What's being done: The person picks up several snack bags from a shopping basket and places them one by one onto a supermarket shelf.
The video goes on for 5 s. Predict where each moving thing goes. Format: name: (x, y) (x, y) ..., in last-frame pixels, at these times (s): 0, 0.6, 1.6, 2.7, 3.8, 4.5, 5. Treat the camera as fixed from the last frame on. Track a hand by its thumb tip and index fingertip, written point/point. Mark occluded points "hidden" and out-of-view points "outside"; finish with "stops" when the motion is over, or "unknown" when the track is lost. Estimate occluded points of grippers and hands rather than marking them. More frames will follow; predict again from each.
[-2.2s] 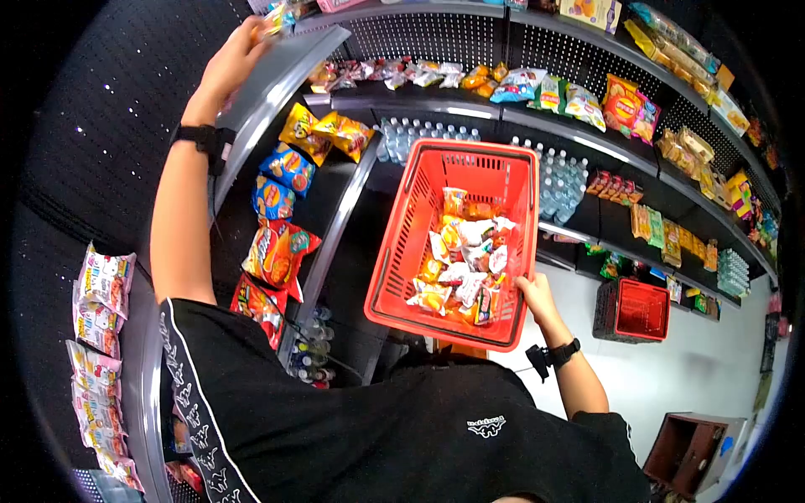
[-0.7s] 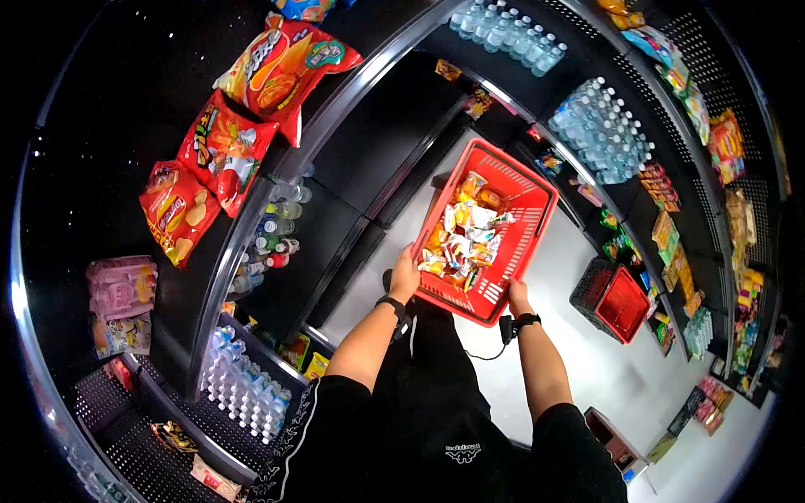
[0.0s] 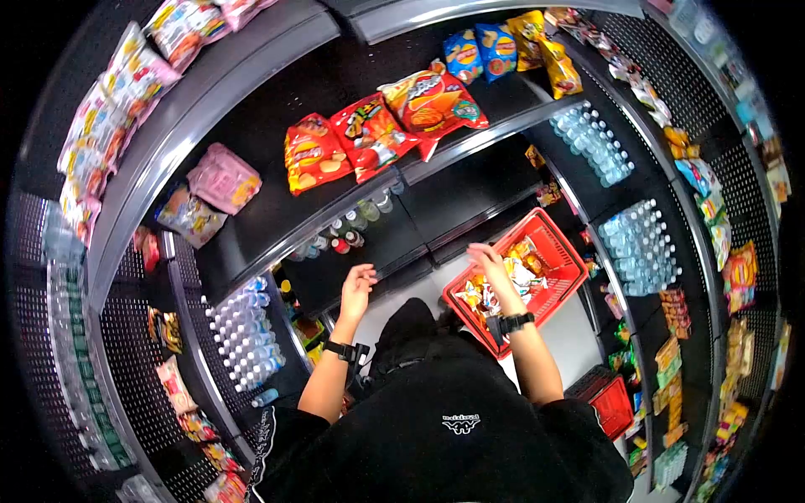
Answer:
red shopping basket: (518, 282) (518, 282) (518, 282) (518, 282) (518, 282) (534, 267) (541, 259)
red and yellow chip bag: (314, 153) (318, 151) (487, 251) (499, 272) stops
red snack bag with green lettering: (372, 135) (372, 135) (372, 135) (531, 266) stops
large red and orange chip bag: (434, 104) (441, 111) (520, 269) (524, 310) stops
blue Lay's chip bag: (463, 55) (463, 55) (463, 55) (463, 55) (443, 61) (514, 280) (514, 280)
left hand: (366, 277)/(372, 267) (302, 174)/(281, 169) (425, 236)/(437, 221) (475, 242)/(492, 231) (464, 52)/(451, 52) (509, 84)/(496, 71) (502, 64)/(482, 56)
right hand: (478, 252)/(473, 246) (450, 135)/(445, 139) (487, 260)/(490, 257) (540, 292)/(523, 287) (520, 354)/(517, 361) (510, 334)/(510, 339) (509, 336)/(510, 341)

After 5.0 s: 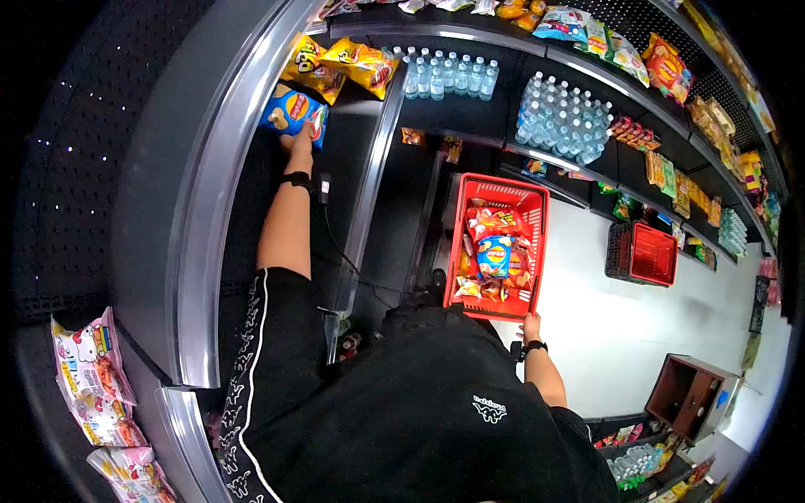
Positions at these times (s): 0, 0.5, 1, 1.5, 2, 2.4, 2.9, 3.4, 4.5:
red shopping basket: (498, 248) (499, 250) (476, 236) (476, 236) (476, 236) (476, 236) (476, 236) (476, 236) (495, 254)
blue Lay's chip bag: (294, 114) (494, 203) (510, 256) stops
yellow potato stick bag: (312, 70) (312, 70) (318, 69) (329, 84) (343, 157) (361, 204) (393, 258) (429, 251) (478, 229)
yellow potato stick bag: (362, 65) (362, 65) (362, 65) (362, 65) (370, 69) (350, 80) (338, 85) (386, 100) (512, 212)
left hand: (308, 122)/(288, 131) (456, 195)/(440, 171) (332, 84)/(307, 97) (330, 90)/(315, 98) (321, 165)/(323, 170) (355, 236)/(356, 236) (370, 278)/(373, 284) (396, 267)/(396, 272) (398, 384)/(403, 380)
right hand: (526, 311)/(531, 309) (525, 309)/(529, 309) (518, 337)/(518, 337) (513, 270)/(508, 271) (360, 91)/(358, 66) (379, 97)/(370, 88) (347, 103)/(334, 91) (398, 101)/(393, 86) (517, 301)/(514, 304)

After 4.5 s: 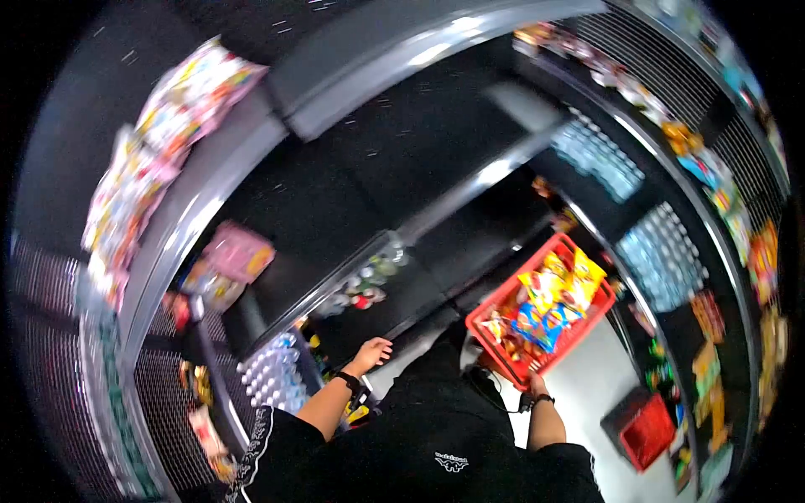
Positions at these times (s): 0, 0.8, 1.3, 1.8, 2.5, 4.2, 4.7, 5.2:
red shopping basket: (541, 311) (477, 348) stops
pink and white Hello Kitty bag: hidden (108, 277) (108, 277) (108, 277) (108, 277) hidden (245, 340) (322, 339)
pink and white Hello Kitty bag: (131, 186) (131, 186) (131, 186) (131, 186) (131, 186) hidden (166, 241) (203, 334)
left hand: (385, 342)/(391, 343) (303, 337)/(312, 336) (326, 340)/(335, 342) (314, 357)/(321, 357) (212, 360)/(218, 357) unknown
right hand: (526, 367)/(521, 369) (500, 386)/(497, 384) (469, 444)/(463, 440) (485, 398)/(490, 397) (468, 388)/(468, 392) unknown

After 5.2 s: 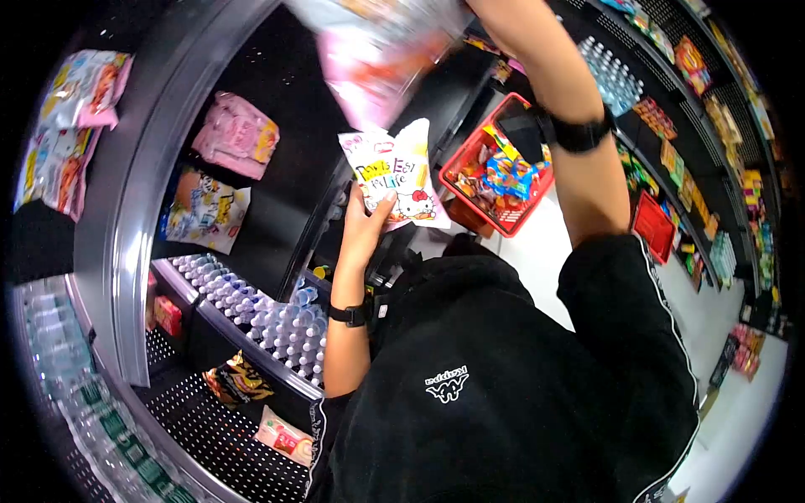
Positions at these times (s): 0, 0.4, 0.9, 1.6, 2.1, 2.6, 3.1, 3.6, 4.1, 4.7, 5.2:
pink and white Hello Kitty bag: (394, 176) (456, 177) (471, 172) (471, 172) (471, 172) (471, 172) (471, 172) hidden hidden hidden hidden
pink and white Hello Kitty bag: (57, 167) (57, 167) (57, 167) (52, 174) hidden (450, 159) (475, 171) stops
pink and white Hello Kitty bag: (88, 91) (88, 91) (88, 91) (83, 97) outside (550, 145) hidden hidden hidden hidden hidden
pink and white Hello Kitty bag: (377, 50) (523, 167) (499, 184) (499, 184) (499, 184) (499, 184) (499, 184) (499, 184) (499, 184) hidden hidden
pink and white Hello Kitty bag: hidden hidden hidden hidden hidden hidden hidden hidden outside (503, 177) (503, 177)
left hand: (392, 193)/(378, 176) (456, 175)/(446, 173) (313, 132)/(323, 124) (50, 175)/(64, 202) unknown
right hand: outside (532, 162)/(538, 162) (530, 191)/(524, 199) unknown

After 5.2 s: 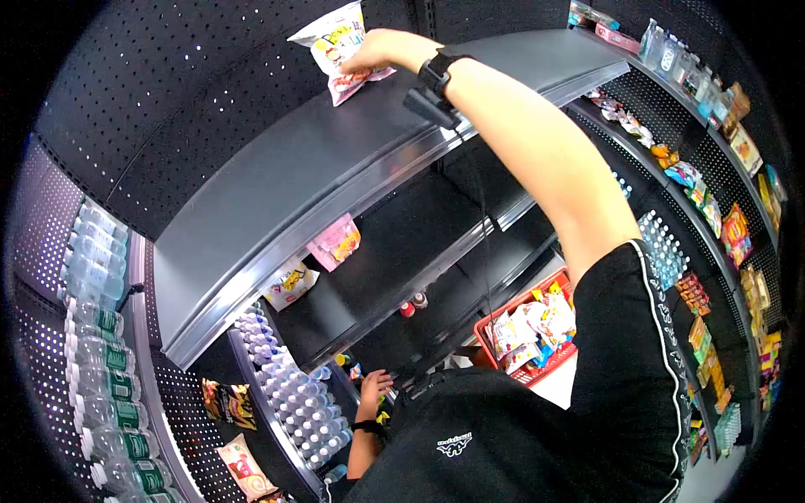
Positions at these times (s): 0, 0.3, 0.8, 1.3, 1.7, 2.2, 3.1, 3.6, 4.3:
red shopping basket: (531, 331) (531, 331) (531, 331) (531, 331) (531, 331) (531, 331) (531, 331) (548, 347) (695, 412)
pink and white Hello Kitty bag: (340, 48) (353, 39) (593, 278) (560, 317) stops
pink and white Hello Kitty bag: (523, 342) (523, 342) (523, 342) (523, 342) (526, 358) stops
left hand: (377, 371)/(385, 370) (379, 362)/(386, 363) (397, 359)/(404, 362) (422, 350)/(427, 353) (415, 379)/(419, 381) (429, 381)/(434, 383) (407, 440)/(411, 440) (420, 448)/(424, 448) unknown
right hand: (341, 75)/(358, 63) (361, 60)/(381, 56) (592, 302)/(595, 296) (562, 335)/(573, 335) (528, 372)/(541, 367) (538, 372)/(548, 366) (529, 375)/(541, 371) (539, 381)/(546, 371) (605, 417)/(599, 419)

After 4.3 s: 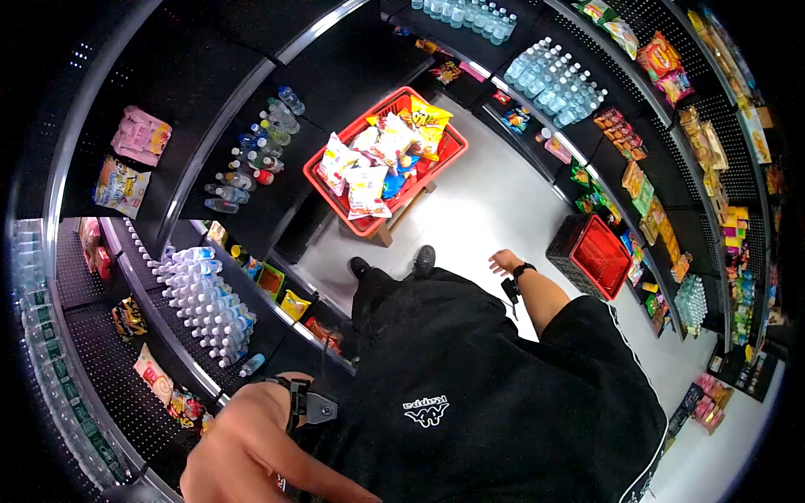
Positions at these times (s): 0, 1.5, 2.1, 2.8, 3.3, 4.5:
yellow potato stick bag: hidden (387, 128) (387, 128) (395, 130) (396, 136) outside
yellow potato stick bag: (428, 126) (428, 126) (439, 105) (482, 171) (504, 148) (442, 3)
right hand: (492, 256)/(488, 260) (436, 107)/(433, 91) (450, 84)/(446, 80) (410, 109)/(404, 104) (395, 112)/(391, 115) outside

